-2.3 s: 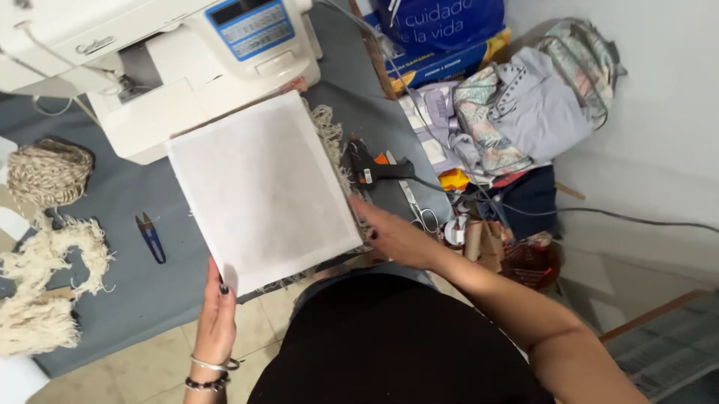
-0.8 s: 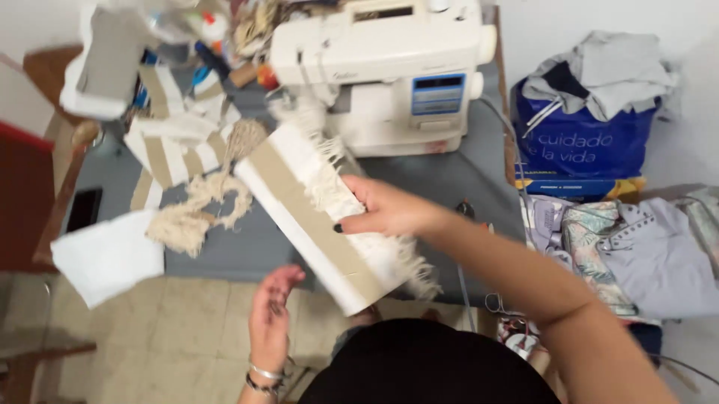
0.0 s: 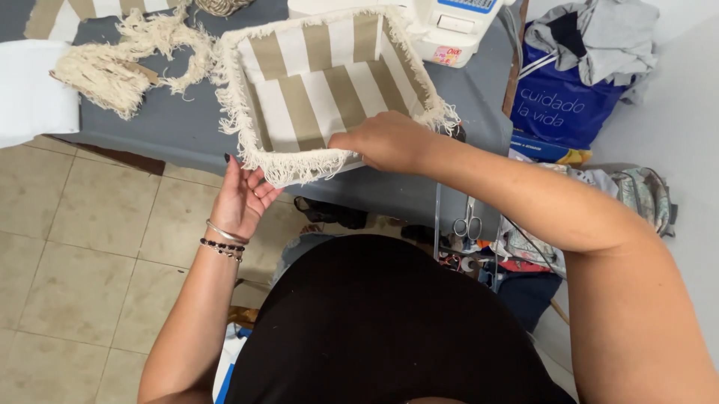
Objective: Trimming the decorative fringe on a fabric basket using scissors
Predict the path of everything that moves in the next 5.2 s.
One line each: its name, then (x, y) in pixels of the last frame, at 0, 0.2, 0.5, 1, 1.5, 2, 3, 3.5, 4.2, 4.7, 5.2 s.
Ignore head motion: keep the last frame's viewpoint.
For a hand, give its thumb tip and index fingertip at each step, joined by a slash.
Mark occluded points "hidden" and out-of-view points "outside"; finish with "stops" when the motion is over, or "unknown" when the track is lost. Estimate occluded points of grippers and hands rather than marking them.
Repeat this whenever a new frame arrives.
striped fabric basket with fringe: (328, 95) (335, 103) (344, 126) (333, 115) (322, 95) (332, 103) (336, 113) (322, 98) (271, 72) (276, 71) (294, 68)
left hand: (231, 163)/(256, 165) (239, 174)/(252, 162) (271, 196)/(249, 180) (299, 163)/(294, 178) (288, 190)/(282, 152) (308, 190)/(294, 186) (268, 166)/(266, 157) (260, 146)/(261, 124) (246, 101)/(240, 62) (251, 42)/(276, 43) (245, 22)/(273, 76)
right hand: (370, 153)/(326, 145) (372, 149)/(329, 129) (374, 117)/(317, 82) (357, 103)/(293, 74) (363, 157)/(338, 146) (323, 186)/(330, 176) (370, 180)/(366, 162) (267, 118)/(274, 114) (242, 103)/(251, 102) (279, 43)/(282, 4) (258, 42)/(308, 47)

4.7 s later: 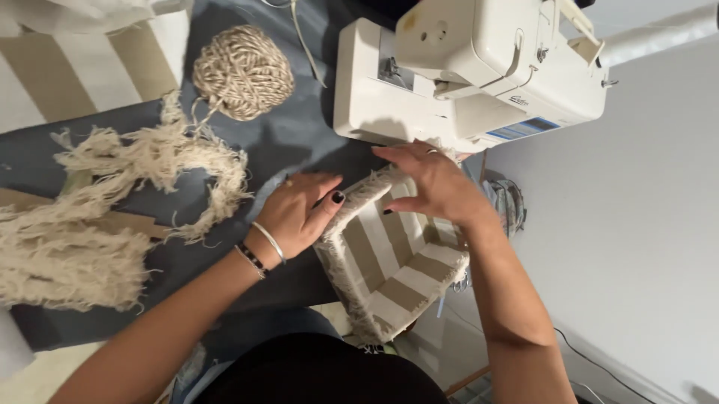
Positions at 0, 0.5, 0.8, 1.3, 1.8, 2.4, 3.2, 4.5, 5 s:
striped fabric basket with fringe: (391, 249) (411, 246) (433, 262) (498, 348) (456, 334) (515, 310) (513, 301) (427, 262) (431, 259)
left hand: (337, 200)/(343, 179) (349, 193)/(345, 220) (378, 284)/(384, 276) outside/(548, 396) (437, 346)/(421, 343) outside (538, 278)/(533, 257) (429, 307)/(426, 269) (429, 296)/(426, 264)
right hand: (382, 209)/(376, 156) (388, 235)/(386, 189) (399, 323)/(416, 267) (528, 382)/(497, 343) (502, 361)/(476, 348) (578, 249)/(543, 232) (517, 334)/(503, 292) (418, 255)/(419, 246) (427, 253)/(429, 245)

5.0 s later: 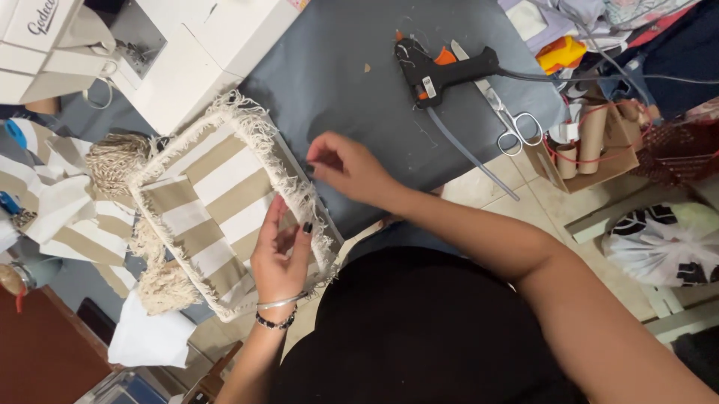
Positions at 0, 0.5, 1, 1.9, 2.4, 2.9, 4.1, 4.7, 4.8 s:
striped fabric basket with fringe: (234, 208) (239, 198) (250, 193) (246, 198) (239, 196) (231, 199) (216, 228) (242, 250) (249, 249)
left hand: (305, 228)/(275, 198) (288, 214)/(270, 178) (260, 205)/(260, 174) (297, 216)/(297, 192) (296, 213)/(294, 192) (293, 218)/(288, 198) (266, 302)/(266, 291) (327, 295)/(330, 263) (324, 285)/(336, 251)
right hand: (310, 170)/(310, 158) (323, 245)/(303, 198) (315, 213)/(301, 162) (334, 239)/(307, 209) (353, 252)/(324, 250) (352, 264)/(326, 268) (287, 308)/(299, 289) (336, 303)/(336, 275) (339, 310)/(336, 292)

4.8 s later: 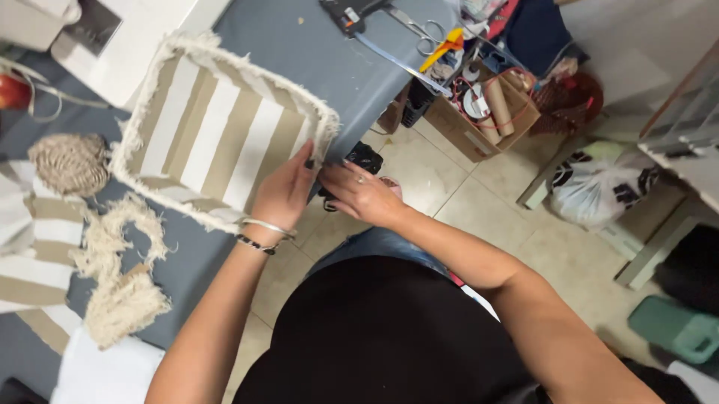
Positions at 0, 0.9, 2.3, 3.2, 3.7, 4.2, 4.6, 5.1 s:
striped fabric basket with fringe: (225, 137) (255, 140) (243, 167) (237, 137) (243, 63) (265, 63) (254, 69) (264, 59)
silver metal scissors: (418, 29) (418, 29) (418, 29) (418, 29) (414, 35) (480, 16) (420, 33) (387, 59)
left hand: (306, 166)/(310, 138) (289, 253)/(288, 186) (289, 238)/(286, 198) (288, 198)/(282, 188) (224, 106)/(242, 98) (274, 97)/(276, 91) (213, 71)/(248, 101) outside/(237, 4)
right hand: (328, 203)/(320, 182) (322, 206)/(309, 192) (358, 184)/(342, 167) (422, 127)/(415, 108) (428, 47)/(424, 20) (513, 20)/(509, 24) (432, 39)/(438, 73) (370, 69)/(396, 93)

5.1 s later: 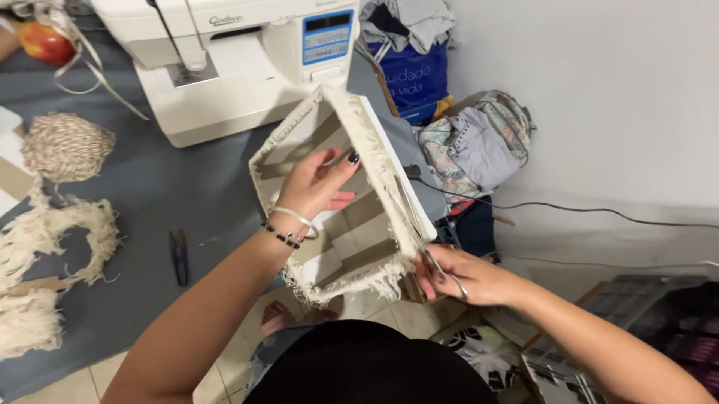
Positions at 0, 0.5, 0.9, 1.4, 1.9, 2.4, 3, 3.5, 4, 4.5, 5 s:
striped fabric basket with fringe: (343, 200) (326, 194) (344, 180) (367, 194) (369, 199) (393, 211) (406, 215) (408, 220) (408, 229) (405, 235) (360, 235)
silver metal scissors: (425, 249) (417, 264) (408, 271) (430, 278) (439, 291) (449, 295) (458, 291) (456, 289) (457, 290) (449, 283) (365, 254)
left hand: (354, 164)/(339, 151) (324, 170)/(319, 177) (346, 213)/(314, 231) (376, 242)/(383, 211) (390, 268)/(395, 230) (411, 282)/(419, 246) (431, 291)/(435, 262) (440, 300)/(442, 279) (442, 306)/(443, 287) (438, 307)/(439, 281) (355, 275)/(353, 243)
right hand: (437, 278)/(429, 283) (432, 294)/(427, 303) (404, 326)/(425, 280) (424, 335)/(445, 289) (428, 353)/(450, 293) (439, 345)/(463, 303) (449, 344)/(474, 299) (445, 349)/(475, 298) (446, 358)/(476, 302) (442, 344)/(465, 294) (373, 302)/(392, 264)

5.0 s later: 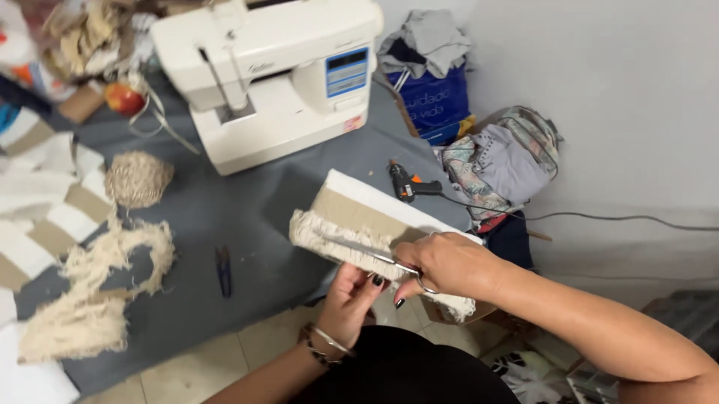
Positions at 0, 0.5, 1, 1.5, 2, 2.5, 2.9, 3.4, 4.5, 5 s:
striped fabric basket with fringe: (382, 241) (366, 211) (378, 202) (372, 207) (363, 203) (360, 203) (366, 200) (374, 202) (386, 216) (377, 213)
silver metal scissors: (388, 258) (376, 207) (400, 166) (365, 179) (362, 180) (350, 183) (369, 148) (411, 195) (442, 231) (393, 218)
left hand: (378, 278)/(376, 249) (314, 206)/(310, 162) (331, 176)/(324, 169) (334, 188)/(330, 177) (333, 185)/(332, 182) (329, 194)/(327, 188) (328, 193)/(326, 192) (339, 201)/(337, 195) (345, 192)/(342, 189) (348, 192)/(345, 192)
right hand: (396, 303)/(414, 268) (381, 252)/(403, 227) (411, 207)/(408, 177) (377, 225)/(391, 190) (373, 222)/(393, 191) (360, 221)/(376, 192) (365, 191)/(384, 173) (415, 236)/(430, 214) (455, 274)/(476, 246) (397, 258)/(426, 230)

